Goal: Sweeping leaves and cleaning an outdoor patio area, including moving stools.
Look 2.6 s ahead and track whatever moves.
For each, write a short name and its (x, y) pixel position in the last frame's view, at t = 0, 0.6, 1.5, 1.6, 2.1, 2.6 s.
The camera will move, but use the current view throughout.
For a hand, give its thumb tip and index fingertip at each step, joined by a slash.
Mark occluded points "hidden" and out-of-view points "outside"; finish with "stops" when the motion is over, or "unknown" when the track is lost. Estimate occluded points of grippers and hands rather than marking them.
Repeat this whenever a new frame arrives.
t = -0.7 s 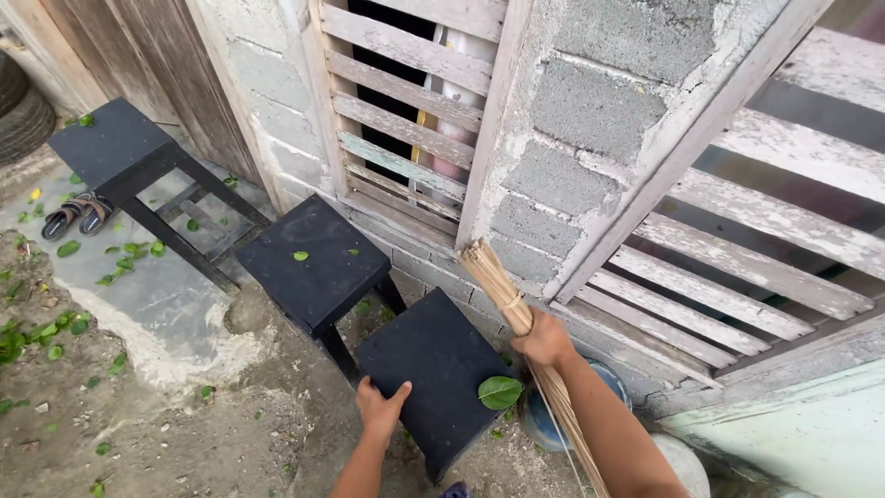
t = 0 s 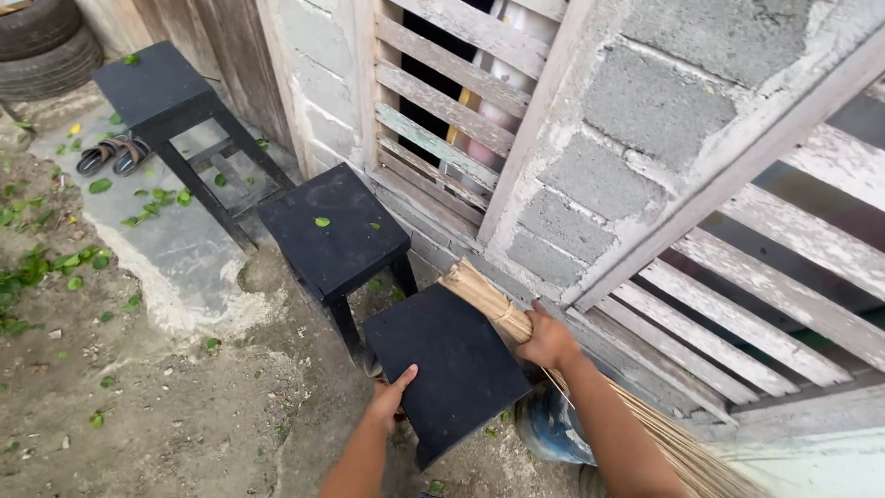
black square stool: (442, 371) (391, 394) outside outside outside outside
stick broom: (574, 362) (554, 352) (309, 416) (269, 429) (181, 481) outside
left hand: (417, 364)/(387, 379) (346, 396)/(361, 393) outside outside outside outside
right hand: (520, 350)/(523, 320) (533, 354)/(543, 314) (298, 449)/(300, 396) (258, 465)/(259, 413) outside/(168, 479) outside

